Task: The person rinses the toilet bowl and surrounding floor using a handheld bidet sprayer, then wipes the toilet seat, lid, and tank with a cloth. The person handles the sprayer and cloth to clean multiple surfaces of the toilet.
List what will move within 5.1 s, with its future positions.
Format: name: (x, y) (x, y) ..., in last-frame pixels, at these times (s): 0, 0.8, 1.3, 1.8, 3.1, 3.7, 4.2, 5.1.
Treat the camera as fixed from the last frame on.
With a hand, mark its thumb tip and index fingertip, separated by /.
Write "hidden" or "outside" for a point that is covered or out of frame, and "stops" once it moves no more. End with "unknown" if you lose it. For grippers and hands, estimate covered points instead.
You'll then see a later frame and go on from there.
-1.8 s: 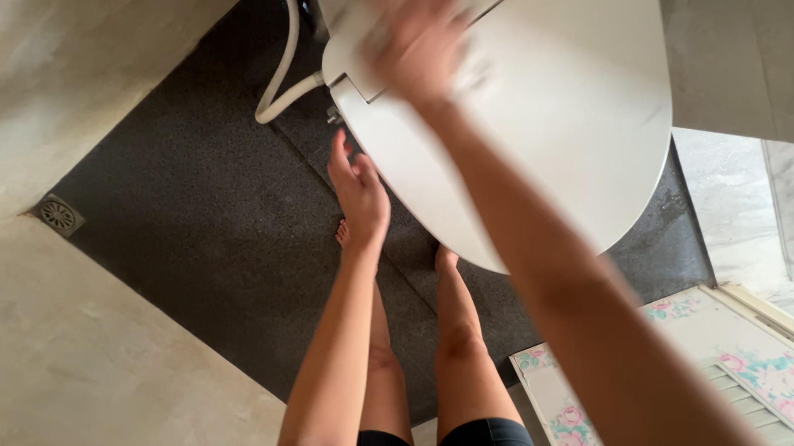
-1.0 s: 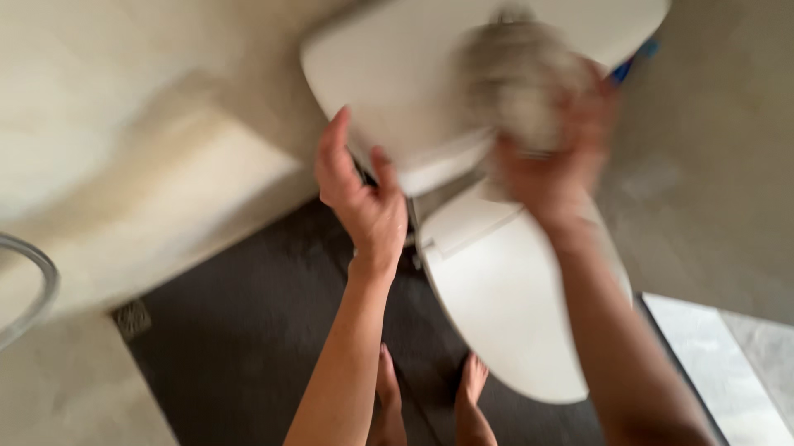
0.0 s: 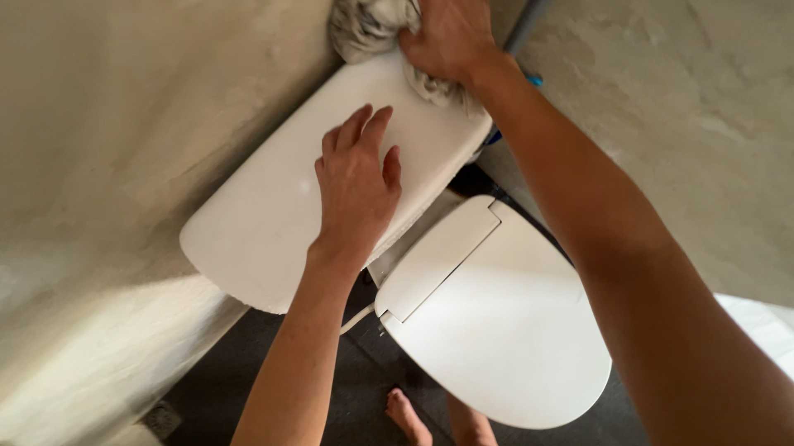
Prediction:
off-white cleaning cloth: (395, 35) (518, 80) (522, 88) (506, 147) (507, 171) (441, 223) (403, 275) (184, 240)
left hand: (394, 156)/(388, 111) (457, 209)/(441, 82) (463, 200)/(444, 83) (459, 205)/(437, 85) (477, 159)/(434, 82) (449, 125)/(408, 60) (452, 83)/(428, 61) (204, 354)/(179, 326)
right hand: (405, 36)/outside (512, 114)/(552, 63) (523, 111)/(543, 85) (500, 152)/(508, 129) (494, 190)/(523, 174) (434, 223)/(461, 222) (364, 269)/(389, 238) (214, 254)/(143, 214)

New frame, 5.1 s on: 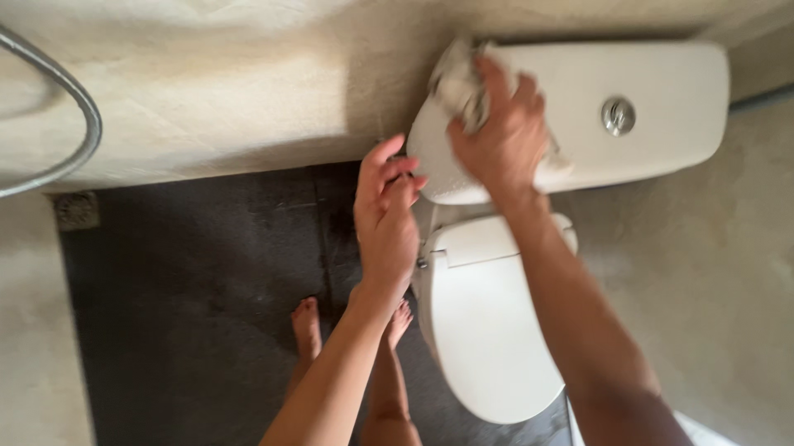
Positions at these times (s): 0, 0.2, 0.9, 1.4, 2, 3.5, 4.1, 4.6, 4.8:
off-white cleaning cloth: (469, 89) (461, 94) (475, 95) (424, 162) (461, 133) (468, 173) (490, 132) (611, 184) (578, 158)
left hand: (413, 183)/(407, 145) (480, 130)/(457, 89) (466, 78)/(431, 59) (416, 158)/(402, 142) (481, 175)/(457, 138) (470, 177)/(433, 191) (529, 146)/(449, 159) (598, 195)/(572, 184) (565, 169)/(559, 162)
right hand: (460, 117)/(485, 47) (445, 174)/(506, 59) (533, 90)/(529, 77) (533, 138)/(529, 106) (526, 117)/(512, 90) unknown

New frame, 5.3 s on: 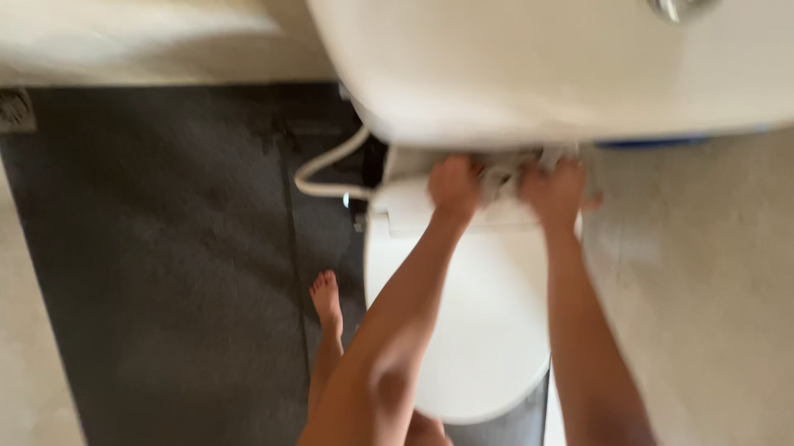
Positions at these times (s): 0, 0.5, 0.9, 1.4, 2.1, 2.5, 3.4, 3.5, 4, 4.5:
off-white cleaning cloth: (502, 173) (454, 164) (427, 166) (391, 175) (379, 174) (428, 219) (499, 265) (542, 297) (399, 265) (366, 329)
left hand: (476, 162)/(471, 169) (426, 155)/(420, 157) (397, 147)/(391, 157) (348, 167)/(342, 174) (399, 147)/(348, 128) (398, 237)/(409, 225) (371, 311)/(355, 284) (379, 322)/(361, 292) (352, 323)/(362, 306) (334, 348)/(345, 341)
right hand: (520, 165)/(544, 165) (476, 151)/(506, 159) (444, 158)/(491, 135) (407, 188)/(423, 169) (391, 155)/(406, 149) (437, 269)/(462, 230) (490, 291)/(517, 273) (516, 314)/(543, 303) (371, 273)/(374, 255) (350, 318)/(340, 289)

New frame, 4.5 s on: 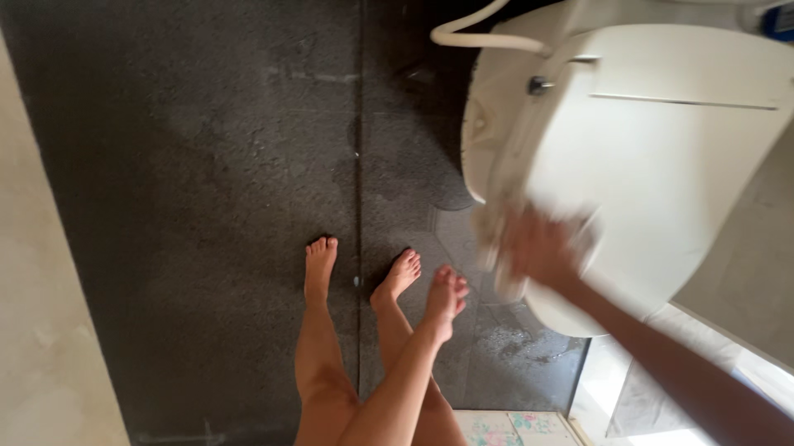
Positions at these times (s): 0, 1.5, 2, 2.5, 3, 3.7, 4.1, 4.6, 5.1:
off-white cleaning cloth: (527, 242) hidden (654, 346) (515, 357) (560, 349) (551, 386) (545, 385) (466, 308) (507, 281)
left hand: (451, 264)/(452, 259) (643, 339)/(679, 316) (617, 332)/(662, 318) (634, 364)/(667, 364) (580, 343)/(593, 330) (591, 395)/(599, 390) (487, 332)/(484, 320) (473, 316)/(473, 302) (501, 263)/(497, 251)

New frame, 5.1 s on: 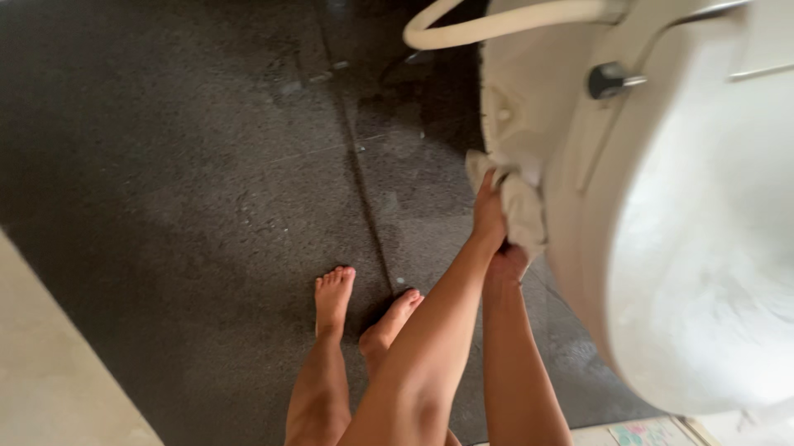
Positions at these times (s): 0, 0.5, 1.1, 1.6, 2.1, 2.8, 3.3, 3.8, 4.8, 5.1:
off-white cleaning cloth: (514, 204) (554, 356) outside hidden hidden hidden hidden hidden hidden hidden
left hand: (498, 183)/(491, 173) (529, 297)/(546, 301) unknown
right hand: (524, 214)/(513, 195) (635, 398)/(596, 340) unknown

